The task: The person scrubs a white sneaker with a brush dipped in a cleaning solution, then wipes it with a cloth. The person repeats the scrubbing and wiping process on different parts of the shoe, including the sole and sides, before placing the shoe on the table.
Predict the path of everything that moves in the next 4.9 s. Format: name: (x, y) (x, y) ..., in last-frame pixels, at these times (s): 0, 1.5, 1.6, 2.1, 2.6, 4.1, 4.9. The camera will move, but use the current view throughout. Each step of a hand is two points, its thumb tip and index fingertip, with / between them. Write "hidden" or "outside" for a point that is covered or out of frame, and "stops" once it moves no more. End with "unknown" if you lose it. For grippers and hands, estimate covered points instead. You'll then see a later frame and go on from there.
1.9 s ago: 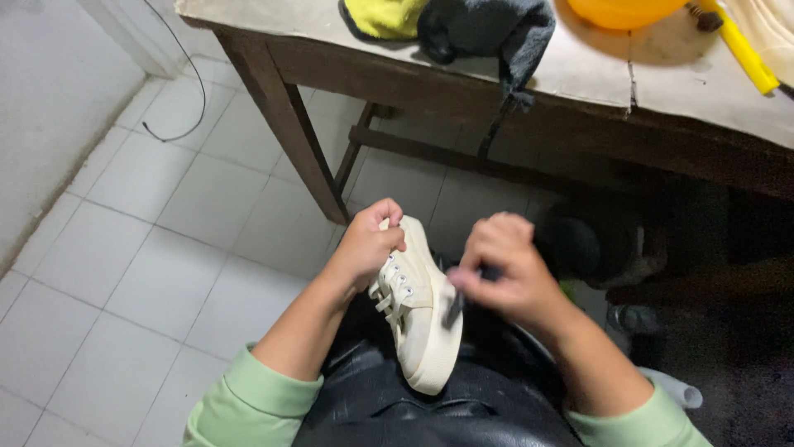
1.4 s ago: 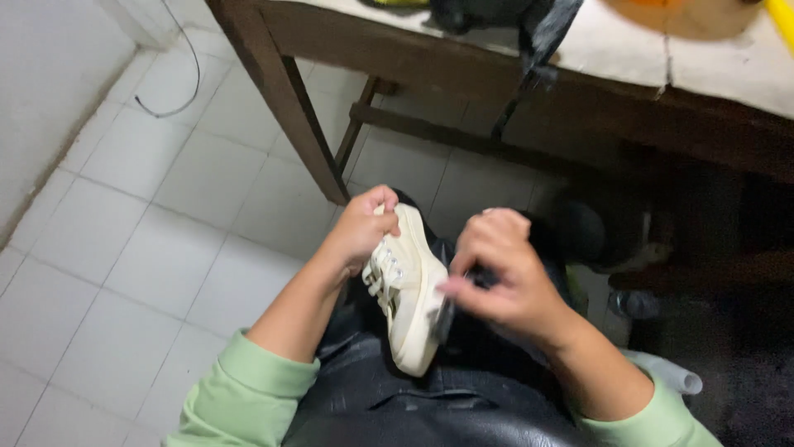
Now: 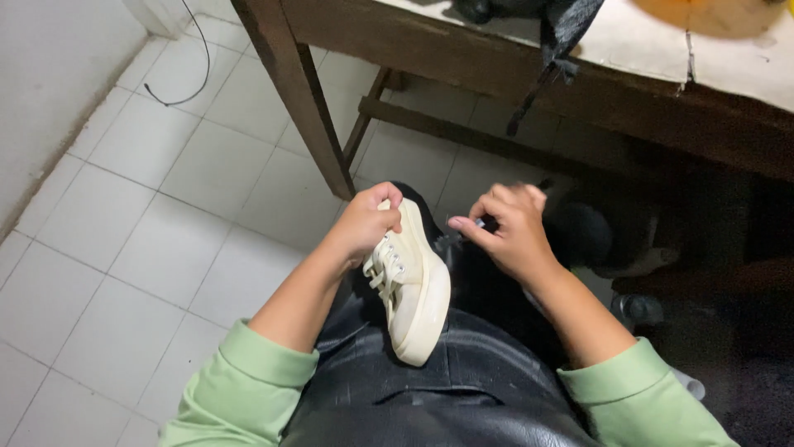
black scrubbing brush: (491, 221) (478, 225) (477, 234) (476, 230) (459, 271) (474, 250) (471, 286)
right hand: (454, 222)/(476, 226) (442, 221)/(465, 227) (440, 238)/(467, 242) (444, 229)/(469, 233) (425, 267)/(456, 276) (445, 238)/(474, 254) (439, 271)/(469, 291)

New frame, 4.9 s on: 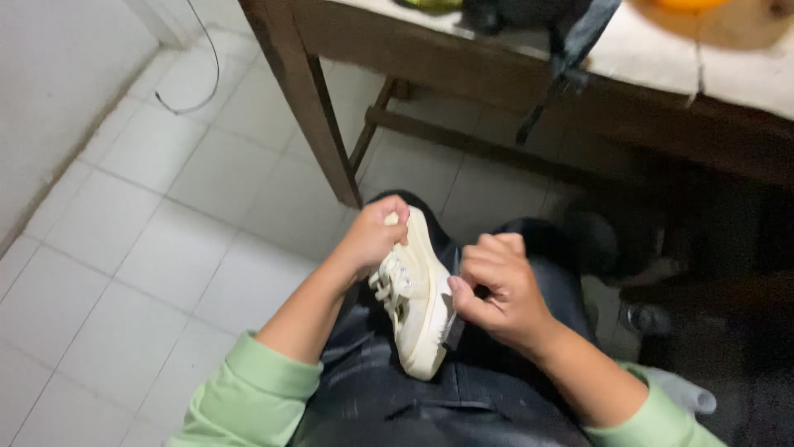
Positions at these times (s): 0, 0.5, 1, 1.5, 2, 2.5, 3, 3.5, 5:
white canvas sneaker: (414, 291) (417, 291) (416, 289) (416, 286) (419, 288) (421, 290) (417, 290) (418, 291) (469, 277)
black scrubbing brush: (478, 296) (509, 257) (500, 252) (479, 303) (507, 249) (482, 245) (475, 264) (486, 235) (518, 274)
left hand: (408, 239)/(408, 228) (409, 240)/(408, 230) (408, 238)/(408, 228) (409, 237)/(410, 227) (412, 240)/(411, 230) (412, 234)/(413, 227) (411, 240)/(411, 229) (411, 237)/(412, 227) (475, 224)/(483, 176)
right hand: (446, 280)/(476, 301) (480, 243)/(504, 270) (473, 237)/(494, 256) (444, 289)/(478, 305) (475, 236)/(498, 256) (450, 239)/(475, 252) (439, 255)/(467, 272) (456, 224)/(476, 239) (511, 225)/(528, 194)

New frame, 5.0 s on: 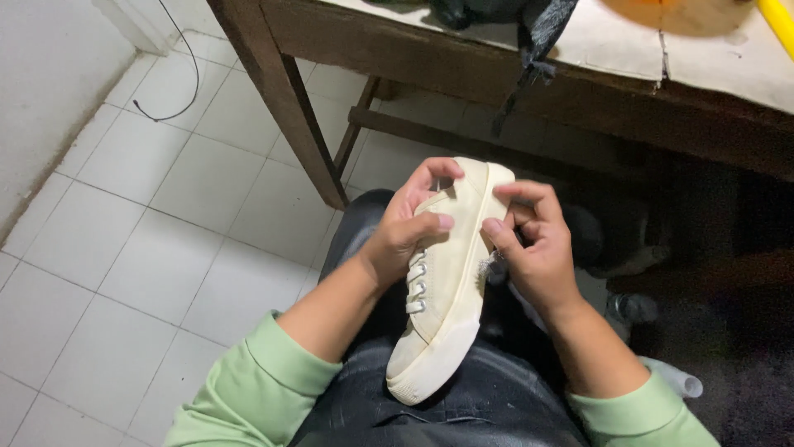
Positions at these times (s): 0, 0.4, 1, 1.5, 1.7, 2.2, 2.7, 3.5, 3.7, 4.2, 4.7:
white canvas sneaker: (450, 276) (454, 284) (460, 297) (462, 290) (458, 288) (458, 291) (460, 291) (455, 288) (452, 290) (448, 289) (445, 287)
black scrubbing brush: (499, 269) (503, 275) (573, 243) (543, 259) (510, 300) (558, 254) (580, 233) (565, 248) (519, 303) (520, 293) (550, 248)
left hand: (452, 223)/(458, 174) (446, 216)/(407, 169) (480, 253)/(494, 231) (472, 250)/(475, 198) (472, 248)/(472, 194) (467, 250)/(472, 197) (467, 251)/(478, 199) (466, 252)/(471, 200) (464, 250)/(468, 200) (461, 249)/(464, 196) (458, 246)/(459, 195)
right hand: (489, 221)/(505, 190) (494, 234)/(495, 220) (525, 234)/(545, 261) (495, 258)/(521, 286) (470, 279)/(500, 308) (517, 240)/(544, 273) (538, 217)/(558, 248) (508, 245)/(532, 280) (474, 288)/(504, 317) (472, 277)/(499, 305) (511, 230)/(530, 259)

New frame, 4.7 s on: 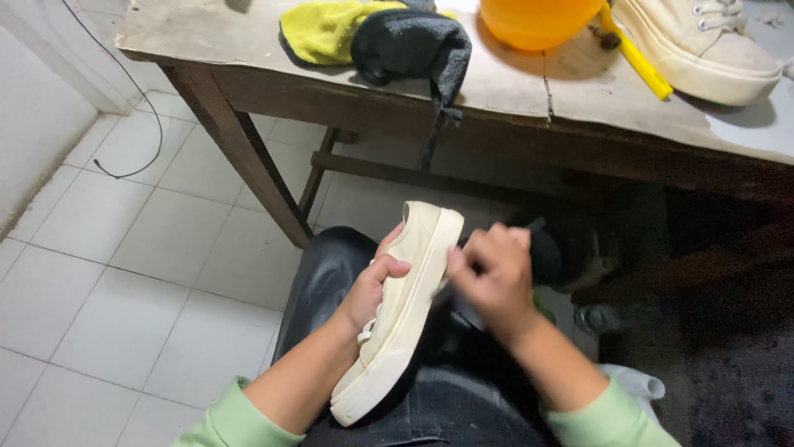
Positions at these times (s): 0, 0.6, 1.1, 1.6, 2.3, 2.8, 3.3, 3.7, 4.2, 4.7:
white canvas sneaker: (401, 310) (398, 311) (398, 310) (401, 309) (404, 307) (404, 311) (402, 311) (405, 314) (403, 319) (426, 211)
black scrubbing brush: (484, 263) (469, 286) (482, 262) (474, 276) (459, 298) (481, 254) (462, 272) (509, 244) (493, 255) outside
left hand: (408, 270)/(408, 224) (405, 273)/(407, 229) (402, 271)/(404, 225) (403, 270)/(404, 226) (409, 267)/(407, 225) (412, 271)/(409, 226) (409, 270)/(407, 227) (414, 275)/(415, 230) (417, 276)/(433, 232) (431, 156)/(461, 99)
right hand: (449, 250)/(468, 274) (431, 270)/(455, 295) (447, 248)/(468, 271) (436, 261)/(459, 292) (418, 286)/(448, 313) (437, 246)/(465, 269) (420, 273)/(452, 297) (470, 231)/(487, 260) (447, 254)/(476, 281) (645, 21)/outside

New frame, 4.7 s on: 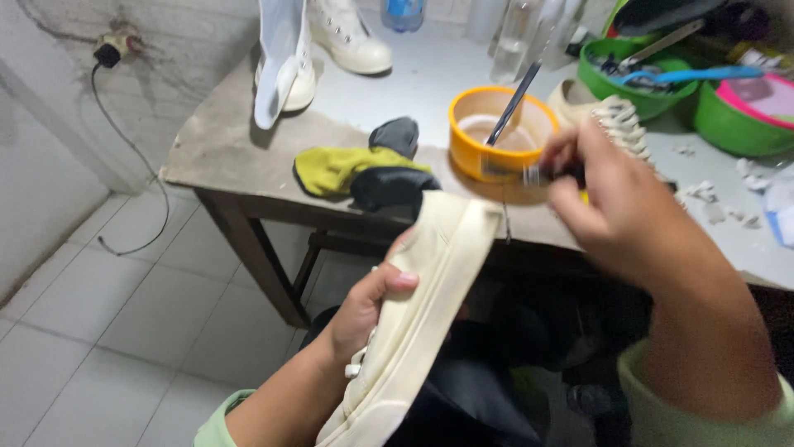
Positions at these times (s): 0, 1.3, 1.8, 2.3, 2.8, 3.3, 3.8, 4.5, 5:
white canvas sneaker: (409, 323) (403, 288) (387, 376) (382, 402) (381, 411) (384, 412) (383, 410) (381, 405) (379, 401)
black scrubbing brush: (568, 174) (596, 138) (484, 308) (466, 346) (465, 360) (467, 364) (488, 349) (507, 320) (481, 343)
left hand: (412, 281)/(436, 228) (399, 251)/(421, 202) (391, 339)/(415, 298) (384, 364)/(406, 318) (384, 375)/(401, 325) (386, 375)/(405, 327) (386, 378)/(405, 328) (384, 374)/(405, 319) (384, 373)/(406, 318)
right hand: (562, 189)/(548, 163) (573, 146)/(565, 132) (443, 335)/(439, 338) (428, 368)/(426, 380) (416, 397)/(429, 394) (425, 397)/(434, 397) (444, 372)/(436, 392) (465, 343)/(460, 354) (438, 366)/(436, 379)

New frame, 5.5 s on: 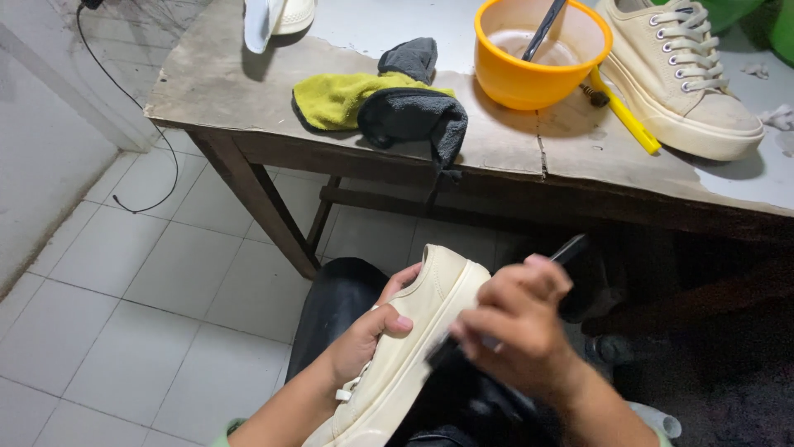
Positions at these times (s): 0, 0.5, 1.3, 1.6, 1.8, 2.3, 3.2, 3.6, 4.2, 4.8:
white canvas sneaker: (399, 351) (403, 359) (403, 360) (402, 361) (403, 364) (394, 374) (401, 379) (402, 377) (396, 376) (394, 371)
black scrubbing brush: (504, 302) (575, 266) (537, 266) (539, 269) (530, 290) (551, 293) (571, 271) (540, 296) (558, 300) (547, 285)
left hand: (404, 321)/(427, 269) (410, 333)/(435, 277) (409, 333)/(431, 277) (409, 335)/(432, 275) (413, 337)/(434, 276) (407, 311)/(457, 277) (425, 351)/(479, 311) (430, 348)/(482, 310) (420, 343)/(475, 309) (412, 336)/(470, 307)
right hand: (453, 323)/(466, 327) (523, 277)/(533, 285) (492, 283)/(496, 288) (493, 292)/(495, 295) (479, 316)/(486, 314) (515, 306)/(515, 309) (525, 294)/(530, 299) (500, 312)/(508, 318) (514, 322)/(517, 324) (514, 309)/(510, 313)

